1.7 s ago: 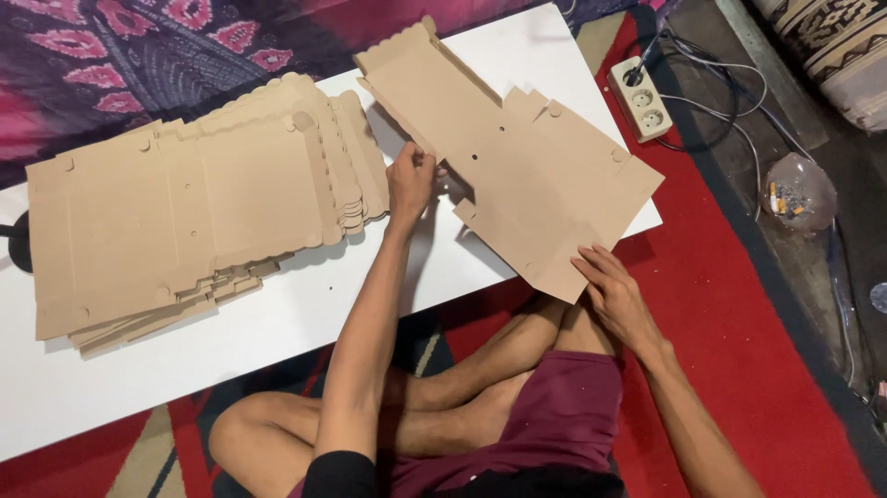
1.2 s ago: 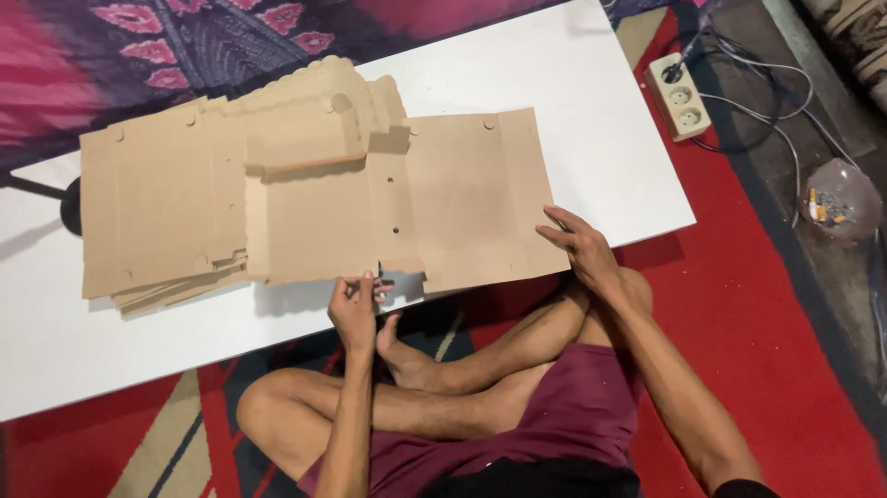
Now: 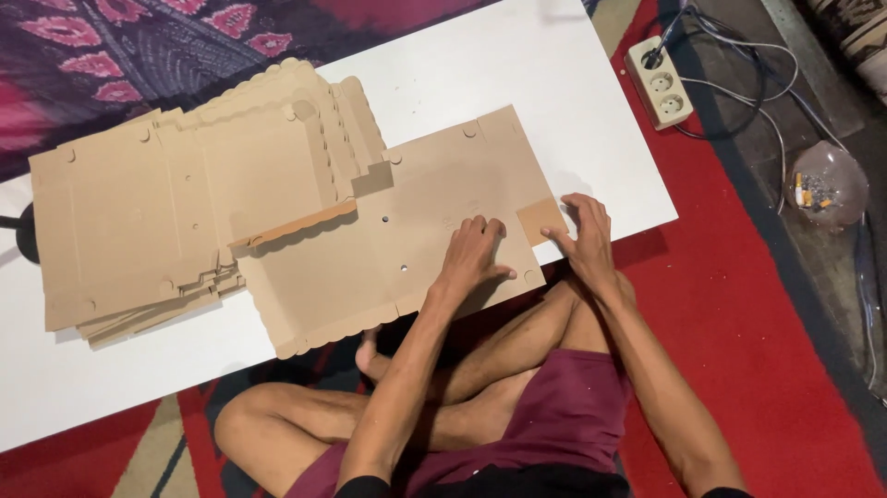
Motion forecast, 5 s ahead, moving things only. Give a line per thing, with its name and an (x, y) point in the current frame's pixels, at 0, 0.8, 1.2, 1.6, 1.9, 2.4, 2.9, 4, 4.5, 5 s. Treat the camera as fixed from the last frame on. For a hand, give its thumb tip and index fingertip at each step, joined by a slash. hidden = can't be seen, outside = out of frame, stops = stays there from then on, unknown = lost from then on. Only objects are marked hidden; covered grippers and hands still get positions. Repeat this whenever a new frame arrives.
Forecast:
left hand: (510, 273)/(501, 235) (517, 251)/(509, 239) (514, 249)/(508, 243) (513, 252)/(511, 240) (513, 255)/(511, 240) (520, 260)/(511, 239) (524, 261)/(511, 239) (513, 272)/(511, 241) (514, 263)/(511, 241) (516, 261)/(510, 241)
right hand: (541, 229)/(561, 204) (520, 251)/(553, 198) (510, 257)/(551, 194) (512, 257)/(553, 188) (515, 257)/(552, 190) (522, 259)/(558, 185) (546, 252)/(558, 186) (513, 263)/(555, 196) (517, 261)/(571, 185) (521, 262)/(570, 183)

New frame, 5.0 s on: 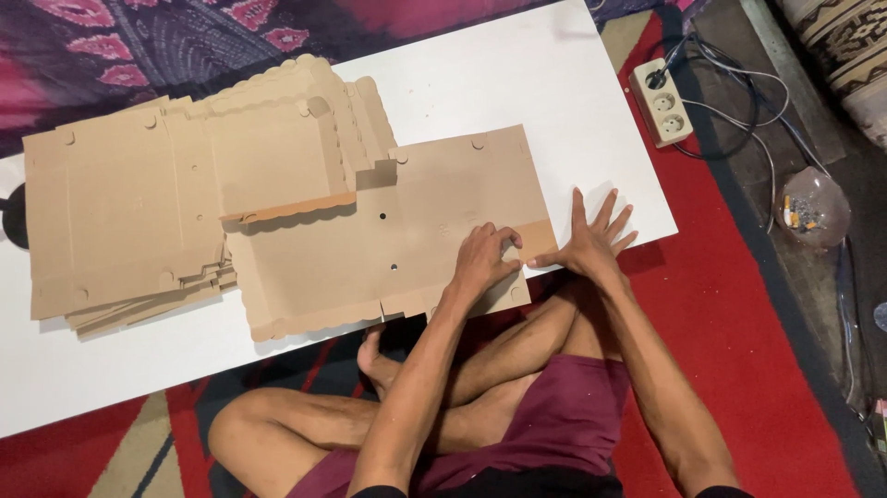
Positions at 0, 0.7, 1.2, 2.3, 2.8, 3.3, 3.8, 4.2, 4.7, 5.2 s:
right hand: (527, 268)/(578, 193) (554, 260)/(576, 196) (576, 245)/(578, 206) (525, 264)/(578, 210) (534, 265)/(594, 199) (556, 258)/(608, 197) (533, 265)/(575, 208) (531, 266)/(575, 205) (550, 263)/(594, 204) (564, 254)/(588, 208)

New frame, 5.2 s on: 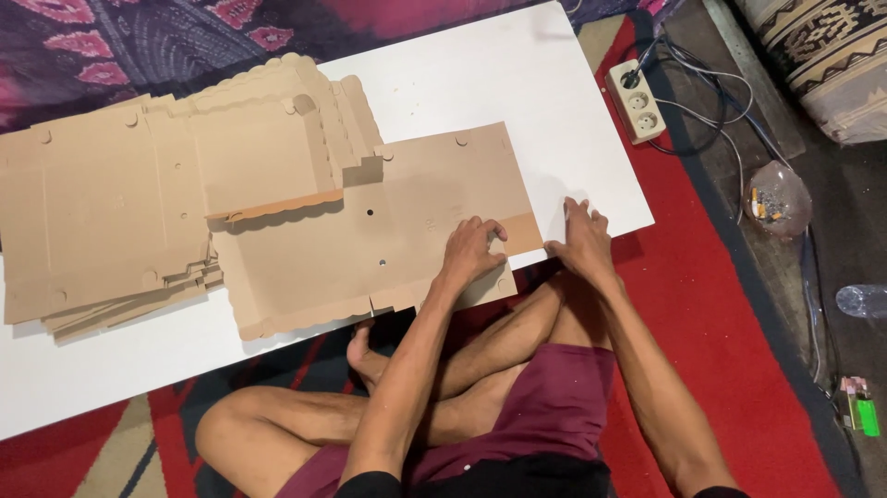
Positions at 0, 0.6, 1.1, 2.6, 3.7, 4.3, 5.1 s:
right hand: (548, 245)/(569, 201) (509, 256)/(563, 201) (523, 254)/(570, 202) (519, 257)/(555, 199) (546, 248)/(578, 188) (505, 262)/(551, 196) (538, 252)/(578, 186)

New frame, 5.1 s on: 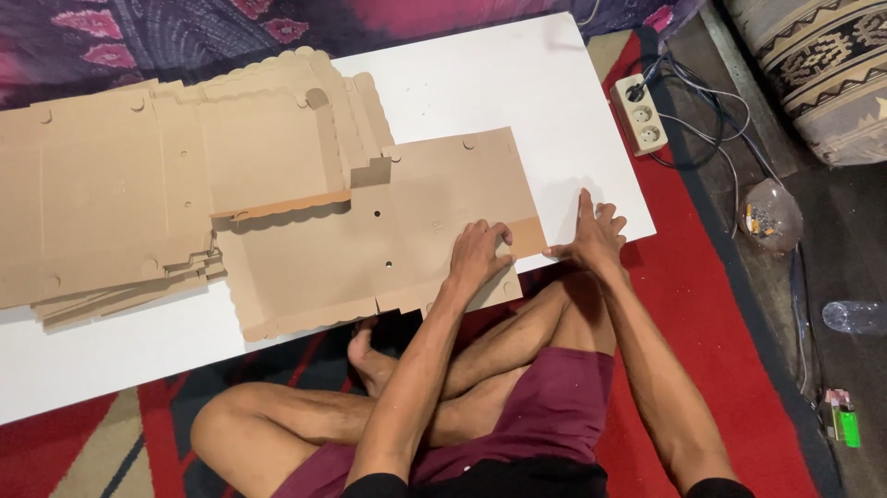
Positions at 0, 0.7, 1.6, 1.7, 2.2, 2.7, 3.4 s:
right hand: (545, 256)/(586, 193) (515, 260)/(573, 201) (528, 258)/(579, 202) (536, 255)/(586, 199) (549, 252)/(587, 194) (513, 259)/(566, 200) (522, 257)/(589, 193)

